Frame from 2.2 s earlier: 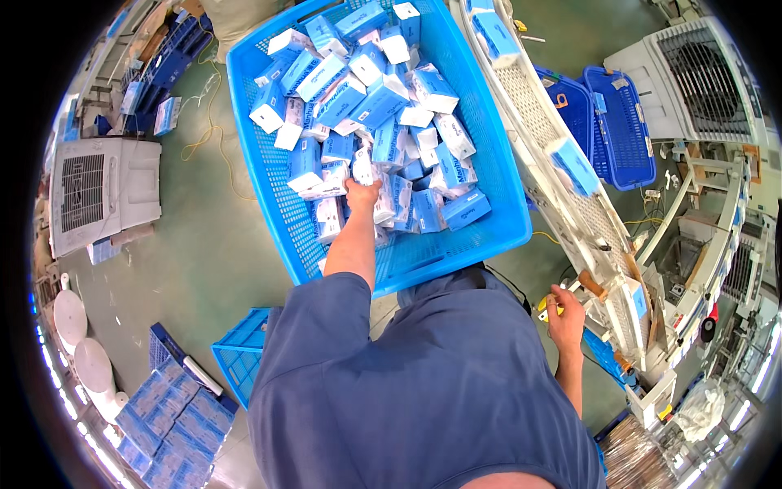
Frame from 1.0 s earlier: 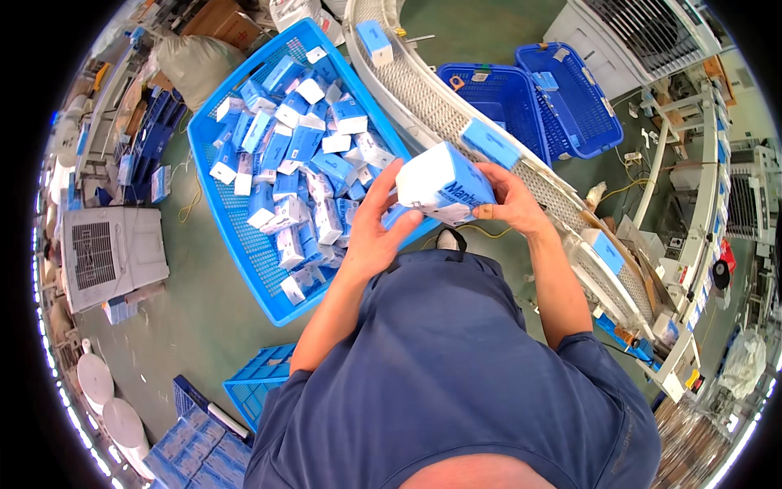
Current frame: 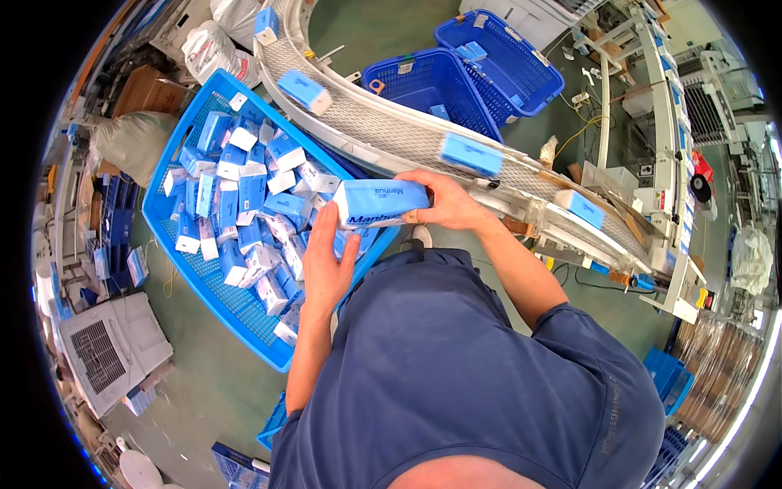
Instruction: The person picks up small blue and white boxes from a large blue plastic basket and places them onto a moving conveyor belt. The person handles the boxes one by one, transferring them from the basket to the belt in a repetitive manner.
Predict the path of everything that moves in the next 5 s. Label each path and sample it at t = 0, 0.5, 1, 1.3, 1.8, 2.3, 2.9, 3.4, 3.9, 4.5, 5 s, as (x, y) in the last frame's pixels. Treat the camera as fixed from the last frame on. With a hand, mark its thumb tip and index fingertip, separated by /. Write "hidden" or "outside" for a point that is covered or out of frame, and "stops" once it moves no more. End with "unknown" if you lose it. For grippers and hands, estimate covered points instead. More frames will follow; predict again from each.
blue and white tissue pack: (381, 202) (490, 161) outside outside outside outside hidden hidden hidden hidden hidden
blue and white tissue pack: (232, 262) (232, 262) (232, 262) (226, 260) (239, 257) (344, 265) (443, 130) (432, 145) (432, 145) (432, 145) hidden
blue and white tissue pack: hidden hidden hidden hidden hidden (270, 245) (270, 245) (270, 245) (272, 240) (355, 262) (490, 157)
left hand: (356, 238)/(334, 206) (333, 260)/(318, 240) (277, 271)/(257, 260) (261, 266)/(244, 249) (266, 263)/(248, 259) (330, 269)/(335, 253) (300, 263)/(306, 245) (300, 271)/(288, 263) (296, 266)/(269, 246) (343, 294)/(340, 262) (342, 279)/(320, 250)
right hand: (407, 222)/(397, 182) (446, 158)/(454, 127) (433, 239)/(431, 223) (461, 261)/(461, 249) (445, 262)/(445, 255) (371, 266)/(349, 226) (454, 157)/(464, 125) (439, 202)/(438, 180) (464, 262)/(464, 243) (376, 270)/(362, 233) (443, 155)/(450, 125)

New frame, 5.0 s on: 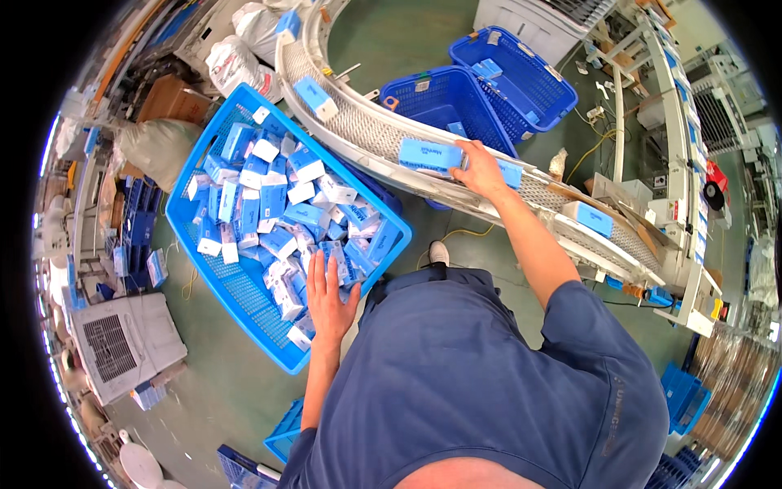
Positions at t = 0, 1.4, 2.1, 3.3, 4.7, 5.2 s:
blue and white tissue pack: (497, 171) (256, 24) hidden hidden hidden hidden
blue and white tissue pack: hidden (313, 222) (400, 182) (309, 86) hidden hidden
blue and white tissue pack: hidden hidden hidden (298, 197) (466, 153) (431, 152)
left hand: (354, 286)/(333, 256) (273, 234)/(276, 231) (304, 248)/(322, 240) (297, 198)/(292, 208) (316, 266)/(321, 252) (327, 251)/(324, 245)
right hand: (453, 170)/(459, 141) (393, 248)/(384, 219) (420, 203)/(421, 166) (489, 273)/(491, 260) (478, 172)/(486, 146) (460, 225)/(462, 213)

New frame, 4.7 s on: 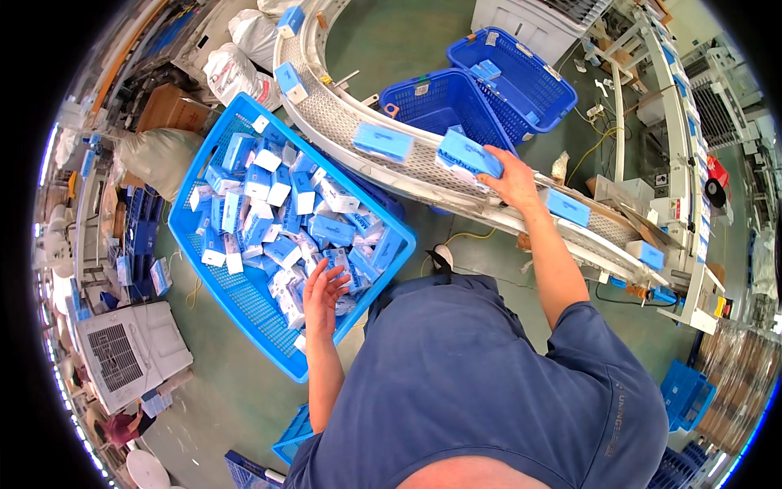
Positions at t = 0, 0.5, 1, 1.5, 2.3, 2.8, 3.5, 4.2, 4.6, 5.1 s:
blue and white tissue pack: (469, 159) (435, 158) (435, 158) (435, 158) hidden hidden hidden hidden hidden hidden
blue and white tissue pack: (338, 196) (338, 196) (340, 196) (333, 223) (359, 205) (480, 164) (392, 141) (392, 141) hidden hidden
blue and white tissue pack: hidden hidden hidden hidden hidden hidden (312, 191) (377, 285) (465, 163) (428, 156)
left hand: (322, 275)/(326, 260) (331, 258)/(328, 252) (348, 195)/(341, 204) (325, 239)/(323, 226) (367, 236)/(336, 207) (350, 252)/(334, 238) (309, 189)/(296, 203) (342, 278)/(361, 269) (314, 258)/(333, 244) (333, 228)/(312, 236)
right hand: (481, 178)/(489, 151) (464, 231)/(466, 219) (495, 286)/(498, 278) (452, 249)/(450, 240) (386, 229)/(382, 201) (493, 183)/(499, 156) (492, 272)/(492, 261) (402, 283)/(372, 252) (477, 183)/(484, 155) (488, 241)/(487, 226)

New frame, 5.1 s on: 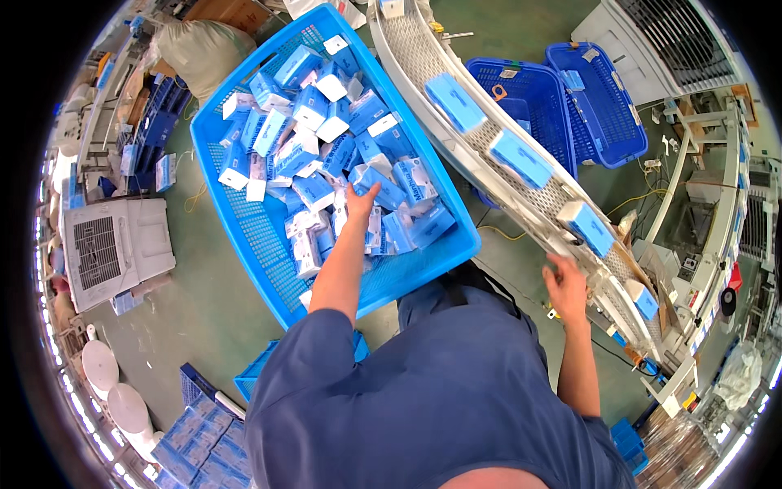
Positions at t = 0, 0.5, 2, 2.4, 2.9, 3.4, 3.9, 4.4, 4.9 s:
blue and white tissue pack: (376, 187) (380, 197) (563, 186) (544, 179) (544, 179) (544, 179) hidden hidden hidden
blue and white tissue pack: (371, 152) (371, 152) (371, 152) (371, 152) (368, 154) (391, 194) (450, 253) (568, 210) (472, 124)
left hand: (379, 185)/(350, 185) (355, 183)/(367, 186) (377, 218)/(406, 213) (375, 207)/(372, 205) (385, 160)/(356, 156) (349, 210)/(371, 196) (429, 280)/(444, 226) (397, 227)/(401, 196) (407, 195)/(387, 194)
right hand: (548, 271)/(551, 255) (529, 277)/(530, 264) (570, 212)/(587, 192) (561, 248)/(568, 234) (550, 313)/(553, 306) (489, 233)/(488, 205) (499, 281)/(488, 237) (569, 209)/(577, 194) (559, 273)/(559, 264)

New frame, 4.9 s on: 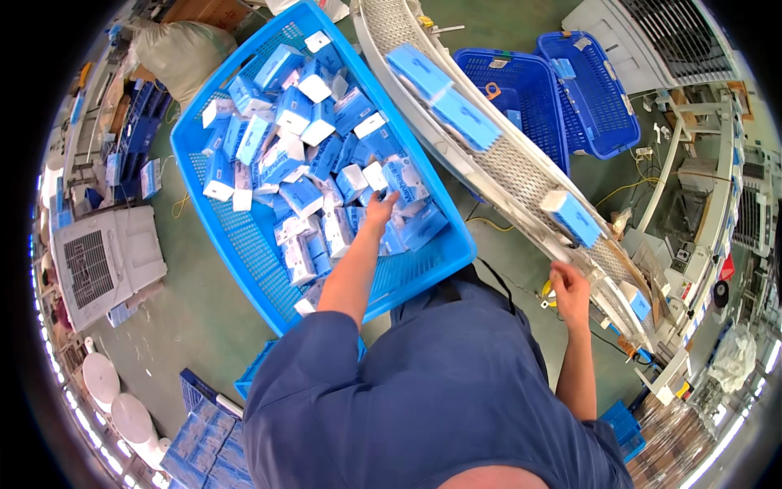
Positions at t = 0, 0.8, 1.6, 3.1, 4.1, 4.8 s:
blue and white tissue pack: (404, 181) (417, 272) (590, 231) hidden hidden hidden
blue and white tissue pack: hidden hidden hidden (410, 189) (552, 188) (479, 125)
left hand: (399, 195)/(378, 192) (390, 279)/(399, 245) (408, 254)/(403, 218) (363, 207)/(403, 204) (425, 241)/(438, 232) (332, 225)/(310, 213)
right hand: (553, 276)/(554, 267) (466, 285)/(464, 228) (574, 226)/(586, 209) (465, 256)/(479, 193) (568, 230)/(586, 205) (521, 273)/(525, 260)

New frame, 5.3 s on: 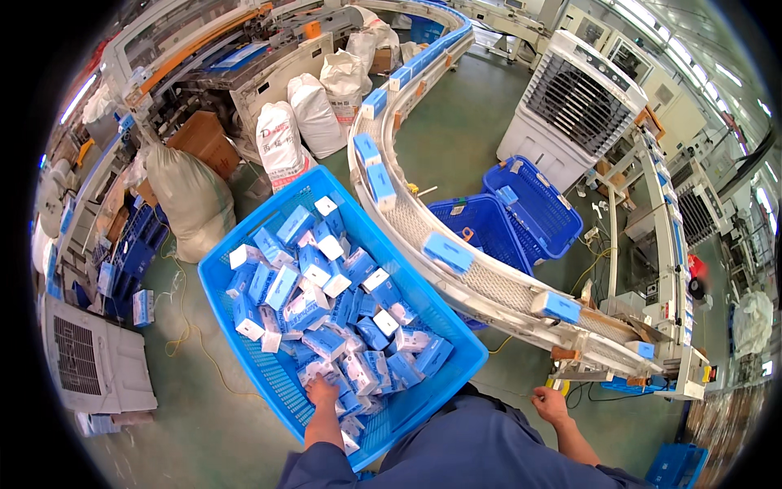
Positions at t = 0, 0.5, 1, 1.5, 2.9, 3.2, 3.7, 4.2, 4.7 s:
blue and white tissue pack: hidden hidden (335, 387) (386, 353) (440, 347) (452, 329) (530, 300) (441, 244) (441, 244)
left hand: (337, 388)/(318, 376) (338, 397)/(318, 379) (348, 395)/(331, 380) (380, 346)/(378, 342) (497, 360)/(481, 338) (491, 360)/(471, 338) (437, 372)/(425, 357) (332, 349)/(325, 353) (311, 307)/(311, 317)
right hand: (533, 399)/(535, 393) (525, 406)/(528, 400) (523, 392)/(525, 386) (465, 386)/(462, 345) (517, 367)/(505, 336) (527, 354)/(520, 330) (539, 313)/(539, 292) (533, 397)/(532, 389) (552, 418)/(552, 413)

